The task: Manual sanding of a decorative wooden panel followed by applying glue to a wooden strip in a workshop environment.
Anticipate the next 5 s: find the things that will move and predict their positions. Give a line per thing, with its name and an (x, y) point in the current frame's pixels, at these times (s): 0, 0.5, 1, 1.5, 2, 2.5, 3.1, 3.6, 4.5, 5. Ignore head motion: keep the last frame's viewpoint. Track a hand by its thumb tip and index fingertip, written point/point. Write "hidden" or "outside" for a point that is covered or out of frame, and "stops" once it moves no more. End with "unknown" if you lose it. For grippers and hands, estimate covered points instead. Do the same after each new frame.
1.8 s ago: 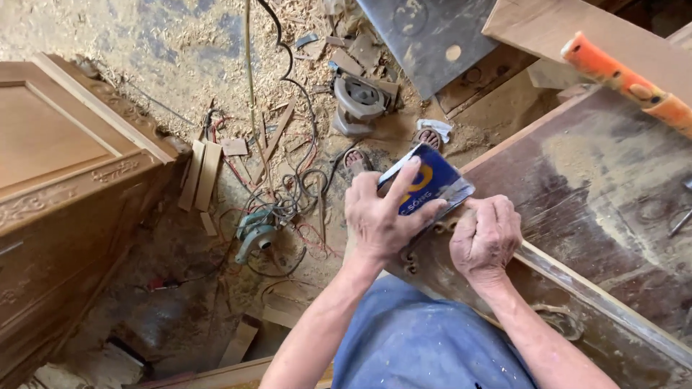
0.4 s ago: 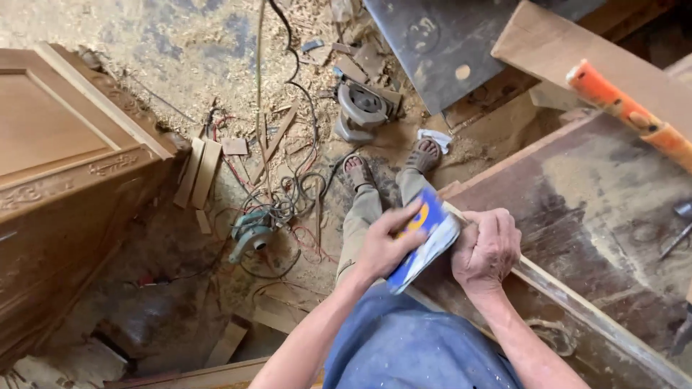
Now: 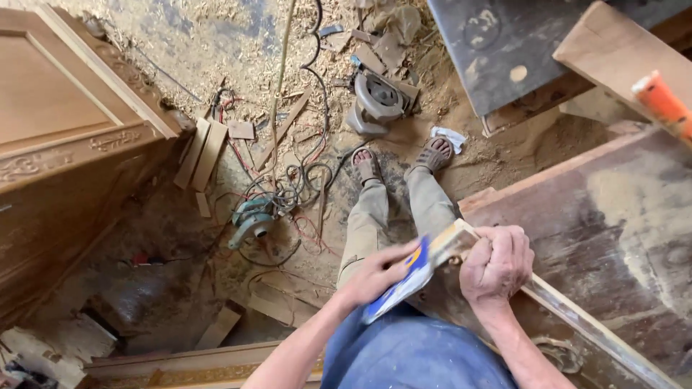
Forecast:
carved wooden panel: (554, 348) (532, 331) (527, 336) (552, 360) (576, 385) (549, 348) (566, 358) (583, 370) (578, 363) (586, 367)
folded blue sandpaper: (402, 281) (424, 266) (390, 287) (343, 297) (309, 289) (428, 277) (598, 349) (609, 356) (630, 388) (624, 370)
left hand: (410, 267)/(419, 243) (425, 257)/(435, 237) (401, 272)/(412, 253) (357, 281)/(364, 262) (315, 273)/(314, 249) (419, 279)/(441, 249) (581, 337)/(642, 346) (596, 352)/(634, 352) outside (627, 374)/(624, 365)
right hand: (489, 240)/(477, 238) (477, 244)/(471, 242) (480, 245)/(469, 241) (496, 239)/(483, 239) (485, 264)/(506, 242) (624, 384)/outside outside outside outside outside

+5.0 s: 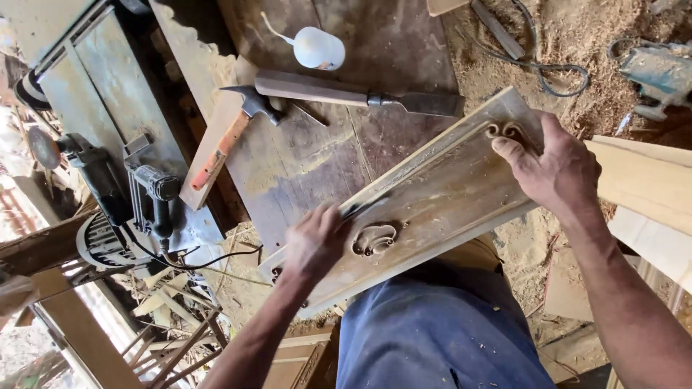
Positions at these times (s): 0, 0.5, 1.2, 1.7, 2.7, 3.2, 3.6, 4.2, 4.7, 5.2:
carved wooden panel: (395, 216) (402, 215) (400, 218) (398, 221) (395, 218) (399, 215) (400, 211) (365, 217) (363, 225) (349, 221)
folded blue sandpaper: (348, 216) (325, 239) (296, 271) (319, 268) (419, 234) (362, 258) (345, 265) (322, 258) (216, 236) (274, 161)
left hand: (360, 210)/(351, 211) (327, 233)/(314, 221) (304, 267)/(290, 253) (313, 265)/(292, 256) (402, 248)/(394, 241) (363, 263)/(348, 264) (354, 271)/(337, 274) (327, 266)/(311, 263) (203, 238)/(185, 240) (313, 157)/(309, 133)
right hand: (502, 140)/(532, 120) (501, 141)/(532, 119) (508, 144)/(539, 134) (504, 139)/(535, 130) (498, 144)/(532, 134) (506, 142)/(534, 136) (503, 142)/(536, 134) (471, 164)/(500, 161) (349, 271)/(334, 258) (337, 267)/(322, 257)

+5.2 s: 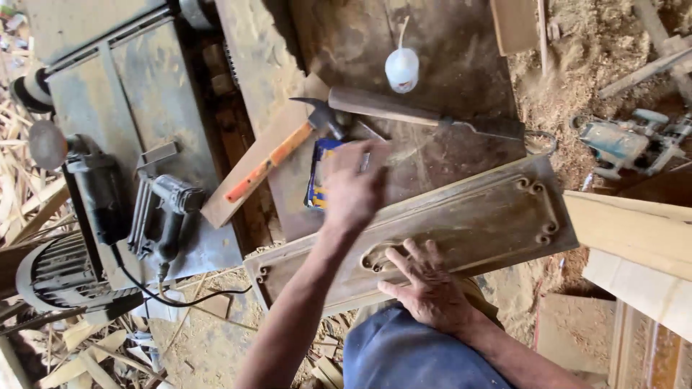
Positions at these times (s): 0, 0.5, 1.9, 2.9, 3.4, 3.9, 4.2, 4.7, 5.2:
wooden-handled chisel: (427, 118) (436, 196) (337, 186) (331, 193) (332, 194) (328, 201) (327, 193) (331, 197) (332, 206)
left hand: (387, 168)/(389, 144) (424, 198)/(450, 183) (346, 217)/(354, 226) (336, 217)/(348, 224) (334, 219)/(345, 226) (331, 222)/(341, 230) (336, 217)/(342, 226) (335, 218)/(343, 227) (336, 227)/(344, 234)
right hand: (391, 290)/(377, 279) (430, 279)/(438, 268) (380, 278)/(400, 230) (378, 276)/(401, 228) (377, 279)/(401, 229) (378, 280)/(401, 230) (378, 278)/(401, 229) (380, 282)/(401, 229) (381, 285)/(400, 229)

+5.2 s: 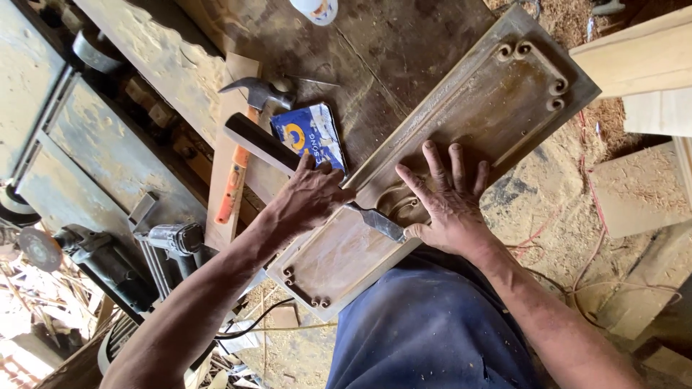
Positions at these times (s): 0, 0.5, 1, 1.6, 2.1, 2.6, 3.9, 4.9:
folded blue sandpaper: (309, 138) (309, 138) (309, 138) (314, 164) (386, 245) (403, 239) (407, 254) (397, 269)
wooden-handled chisel: (318, 179) (301, 175) (312, 80) stops
left hand: (333, 198)/(344, 201) (316, 183)/(337, 184) (320, 77)/(334, 59) (331, 141)/(265, 102) (388, 236)/(396, 187) (407, 229)/(401, 216) (406, 228)/(396, 209) (381, 232)/(369, 219)
right hand: (407, 235)/(398, 169) (410, 232)/(414, 203) (389, 238)/(414, 193) (427, 211)/(464, 136) (413, 227)/(431, 166) (419, 220)/(423, 172) (432, 182)/(460, 175) (425, 208)/(463, 181)

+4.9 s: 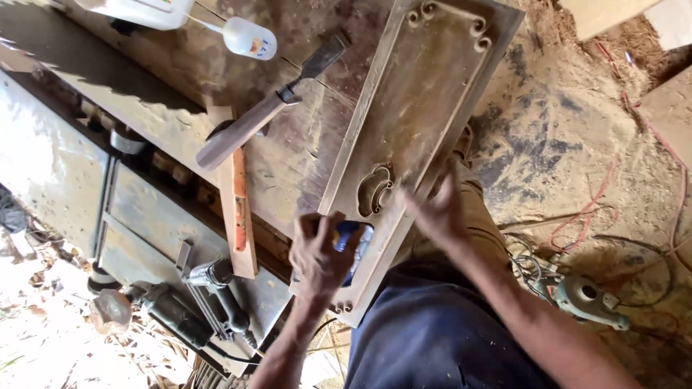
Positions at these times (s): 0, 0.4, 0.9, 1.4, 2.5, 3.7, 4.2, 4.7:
carved wooden panel: (391, 162) (387, 166) (386, 174) (387, 176) (389, 131) (404, 121) (405, 116) (394, 133)
folded blue sandpaper: (346, 249) (347, 242) (354, 200) (378, 138) (390, 59) (399, 112) (393, 156) (429, 92)
left hand: (359, 224)/(341, 214) (381, 213)/(371, 202) (381, 179)/(361, 164) (403, 131)/(362, 87) (400, 25)/(388, 4) (403, 76)/(398, 82) (408, 120)/(409, 105) (448, 44)/(439, 37)
right hand: (397, 191)/(433, 155) (405, 177)/(429, 160) (403, 187)/(427, 170) (457, 25)/outside (489, 25)/(475, 18) (496, 14)/(486, 9) (493, 16)/(481, 11) (500, 17)/(485, 24)

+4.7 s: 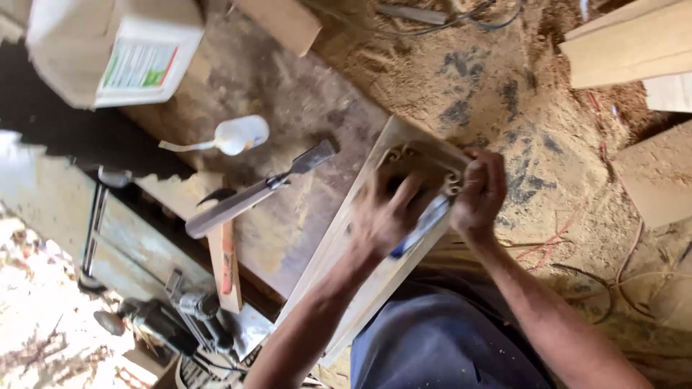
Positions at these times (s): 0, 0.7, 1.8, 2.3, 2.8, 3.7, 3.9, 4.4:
carved wooden panel: (370, 249) (352, 272) (341, 277) (346, 280) (340, 283) (330, 288) (323, 298) (317, 306)
folded blue sandpaper: (405, 216) (270, 213) stops
left hand: (424, 196)/(417, 188) (293, 282)/(264, 266) (235, 388)/(252, 364) outside/(252, 358) (344, 337)/(317, 318) (268, 303)/(272, 287) (279, 273)/(279, 255) (259, 293)/(260, 298)
right hand: (476, 164)/(463, 160) (365, 299)/(348, 276) (488, 99)/(464, 119) unknown

